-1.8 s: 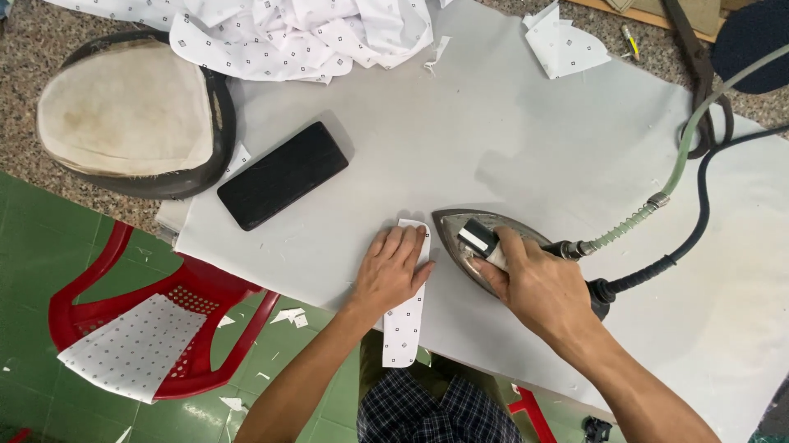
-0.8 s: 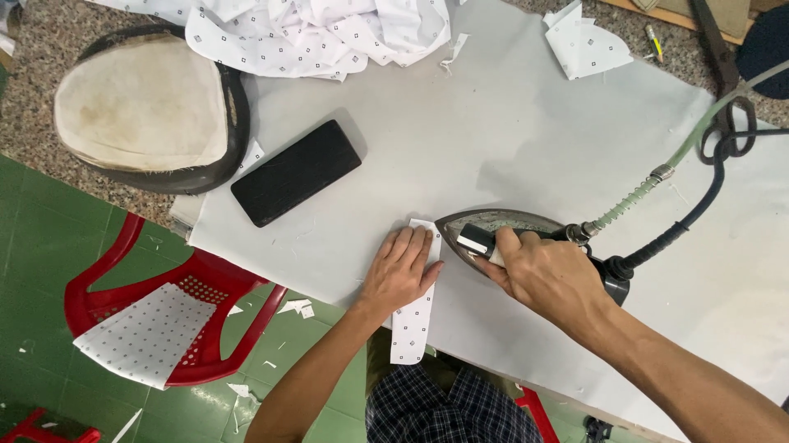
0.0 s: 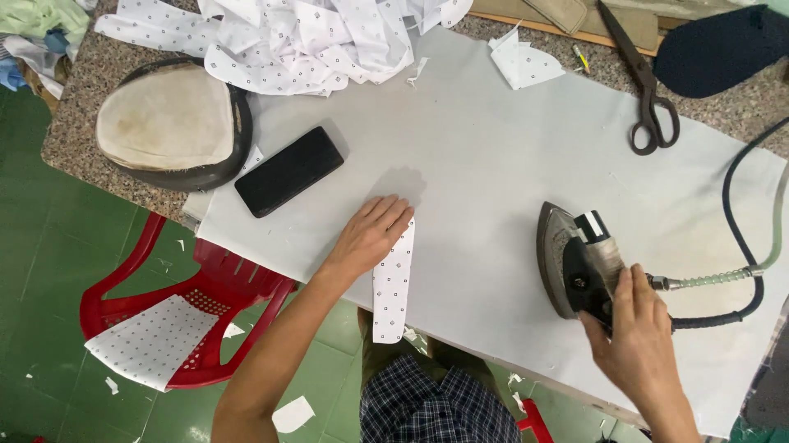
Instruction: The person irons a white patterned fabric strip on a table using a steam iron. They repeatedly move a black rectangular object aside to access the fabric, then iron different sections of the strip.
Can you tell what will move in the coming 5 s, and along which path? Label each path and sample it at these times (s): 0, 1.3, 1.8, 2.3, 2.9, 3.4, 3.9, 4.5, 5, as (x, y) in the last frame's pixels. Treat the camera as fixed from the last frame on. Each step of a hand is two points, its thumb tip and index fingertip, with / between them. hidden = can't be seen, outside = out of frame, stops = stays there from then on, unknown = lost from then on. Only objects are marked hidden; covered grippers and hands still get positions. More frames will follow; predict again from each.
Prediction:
steam iron: (586, 268) (515, 238) (455, 118) (440, 107) stops
white patterned fabric strip: (393, 273) (416, 238) (417, 230) stops
left hand: (392, 216)/(409, 210) (437, 267)/(418, 226) (420, 223)/(423, 180) (419, 222)/(422, 185) (419, 223)/(419, 185) (353, 382)/(381, 357) (418, 203)/(424, 183) (407, 197)/(420, 179) (425, 241)/(432, 213)
right hand: (583, 317)/(625, 271) (508, 233)/(534, 213) (441, 85)/(468, 70) (435, 59)/(451, 71) (449, 146)/(459, 132) (440, 270)/(446, 267) (425, 268)/(437, 268) (420, 272)/(418, 277) (431, 274)/(430, 278)

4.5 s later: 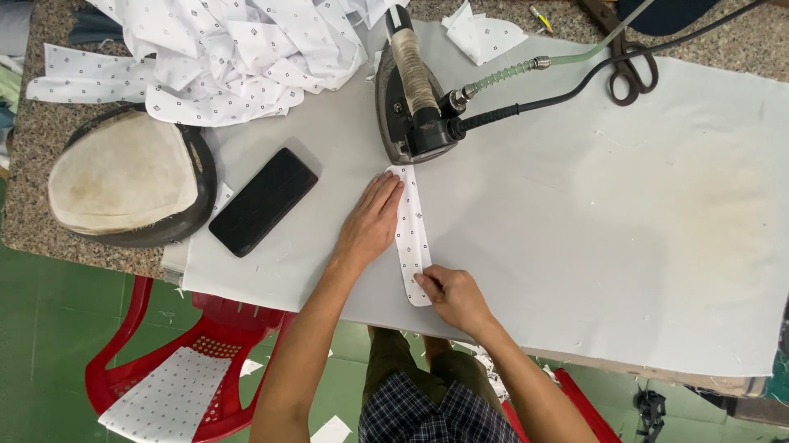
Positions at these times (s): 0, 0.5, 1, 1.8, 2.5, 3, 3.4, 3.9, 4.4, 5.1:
steam iron: (413, 96) (413, 96) (413, 96) (413, 96) (413, 96) (409, 99) (418, 142) stops
left hand: (392, 204)/(403, 183) (422, 246)/(423, 216) (406, 206)/(409, 183) (420, 238)/(422, 207) (421, 239)/(421, 208) (423, 258)/(421, 232) (423, 258)/(422, 230) (427, 273)/(419, 236) (423, 274)/(419, 237) (424, 275)/(425, 239)
right hand: (423, 279)/(423, 284) (436, 279)/(435, 282) (421, 257)/(429, 259) (429, 267)/(433, 271) (427, 270)/(431, 274) (411, 115)/(414, 73) (422, 159)/(420, 121) (457, 282)/(455, 281) (435, 293)/(441, 293) (434, 293)/(437, 299)

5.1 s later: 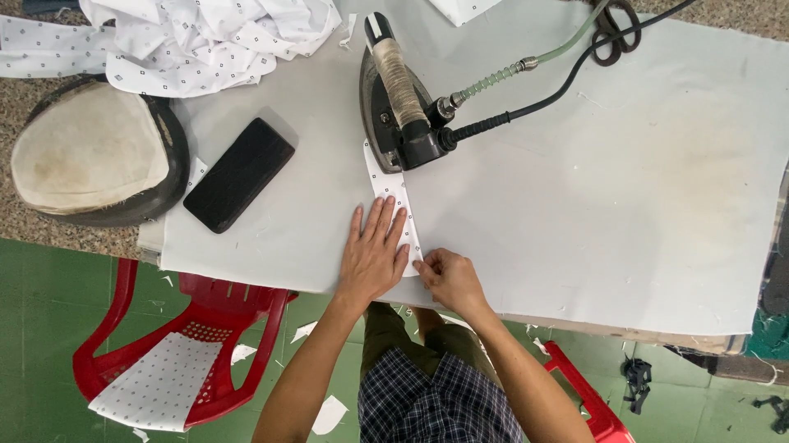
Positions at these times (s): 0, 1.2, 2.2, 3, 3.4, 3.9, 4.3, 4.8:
steam iron: (398, 103) (398, 103) (397, 106) (408, 150) stops
left hand: (407, 245)/(408, 208) (411, 256)/(417, 227) (411, 258)/(416, 232) (402, 255)/(400, 235) (405, 255)/(401, 243) (407, 258)/(415, 247) (408, 260)/(415, 247) (422, 288)/(423, 262)
right hand: (418, 263)/(423, 269) (423, 266)/(425, 271) (396, 114)/(394, 65) (438, 267)/(436, 262) (422, 270)/(422, 266) (422, 268)/(423, 275) (423, 269)/(422, 275) (405, 192)/(415, 165)

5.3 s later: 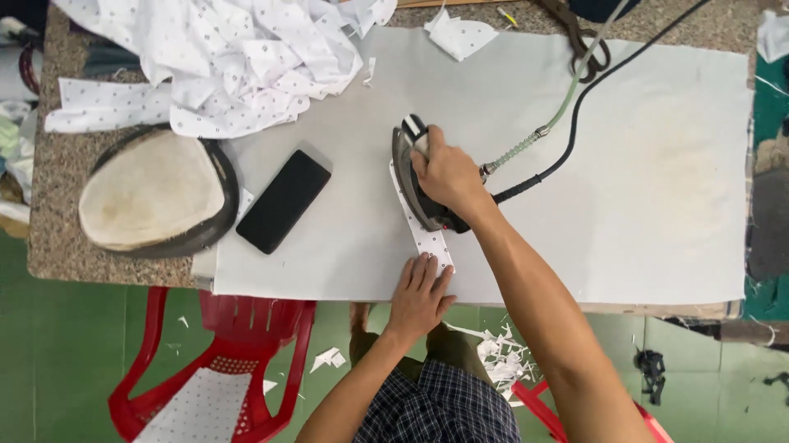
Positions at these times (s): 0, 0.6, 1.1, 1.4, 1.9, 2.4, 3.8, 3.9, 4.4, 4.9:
steam iron: (432, 180) (472, 285) (464, 261) (462, 260) (462, 258) (464, 260) (421, 175) (416, 170) (408, 157) (415, 152)
black rectangular block: (284, 202) (284, 202) (284, 202) (286, 205) (322, 250) (319, 212) (450, 262) (447, 254) (448, 250) (443, 245)
left hand: (457, 295)/(453, 266) (417, 202)/(423, 169) (380, 179)/(376, 142) (332, 210)/(308, 175) (350, 252)/(334, 225) (344, 208)/(321, 182) (470, 268)/(444, 251) (469, 259)/(441, 243) stops
right hand: (416, 157)/(432, 136) (457, 272)/(474, 252) (446, 243)/(472, 247) (445, 243)/(469, 245) (447, 242)/(466, 231) (444, 242)/(468, 246) (384, 169)/(409, 157) (379, 165)/(405, 152) (374, 149)/(397, 137) (385, 140)/(409, 131)

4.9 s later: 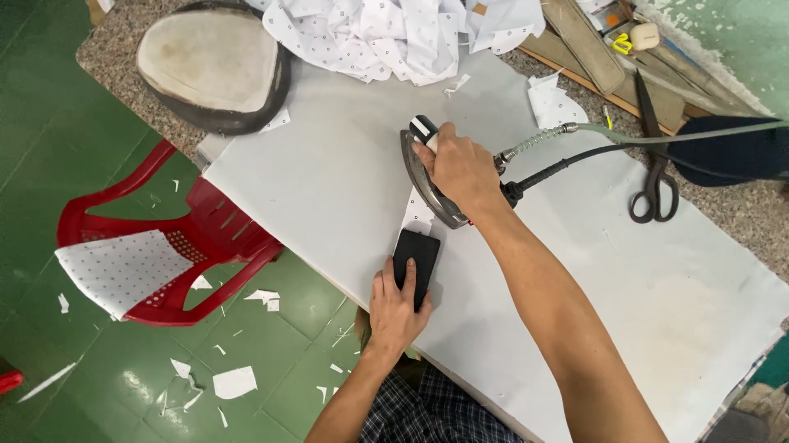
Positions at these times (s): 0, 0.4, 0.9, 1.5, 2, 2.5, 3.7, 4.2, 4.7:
steam iron: (444, 176) (528, 221) (544, 273) (543, 294) (538, 292) (495, 315) (398, 220) stops
white patterned fabric strip: (418, 219) (418, 219) (418, 219) (415, 236) (375, 173) (403, 248) stops
black rectangular block: (411, 269) (443, 178) (457, 105) (457, 105) (457, 105) (457, 105) (460, 100) (317, 100) (411, 326)
left hand: (424, 292)/(411, 261) (454, 200)/(445, 167) (420, 168)/(423, 160) (421, 193)/(413, 180) (402, 226)/(412, 216) (398, 260)/(392, 228) (455, 151)/(464, 90) (317, 130)/(317, 73) (418, 356)/(441, 332)
right hand: (418, 147)/(445, 153) (519, 181)/(547, 198) (549, 240)/(571, 258) (538, 266)/(564, 277) (542, 272)/(562, 268) (478, 314)/(496, 288) (355, 199)/(383, 191) (353, 199)/(380, 188) (353, 202)/(383, 199)

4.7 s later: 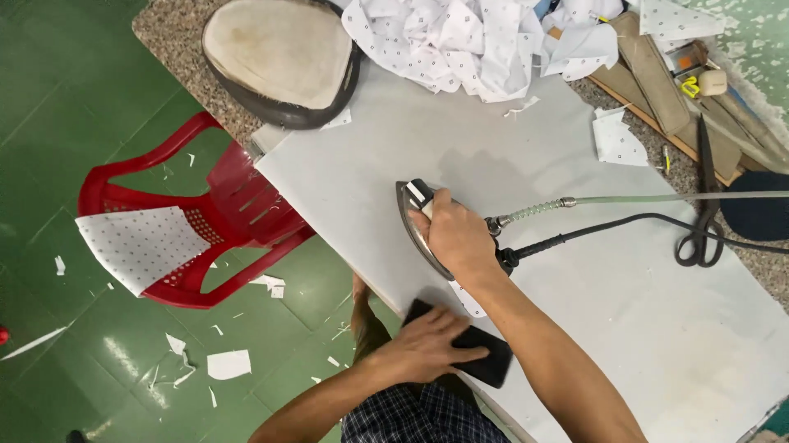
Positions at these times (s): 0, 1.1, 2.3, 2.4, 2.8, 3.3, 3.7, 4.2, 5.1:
steam iron: (444, 234) (419, 196) (587, 294) (587, 296) (593, 297) (595, 299) (595, 299) (590, 294) (510, 288)
white patterned fabric strip: (461, 290) (461, 290) (461, 290) (461, 290) (461, 290) (461, 290) (467, 281) (452, 276) (452, 276)
black rectangular block: (457, 343) (480, 320) (471, 222) (461, 181) (449, 134) stops
left hand: (457, 372)/(486, 352) (479, 344)/(504, 330) (454, 241)/(488, 236) (437, 206)/(456, 191) (365, 217)/(364, 200) (394, 265)/(398, 254) (442, 264)/(458, 266) (441, 258)/(441, 232) (456, 265)/(477, 237)
right hand: (413, 212)/(443, 212) (379, 184)/(405, 177) (614, 301)/(646, 289) (597, 316)/(638, 303) (597, 333)/(616, 318) (475, 310)/(471, 285) (473, 338)/(488, 320) (593, 299)/(631, 284) (501, 266)/(524, 273)

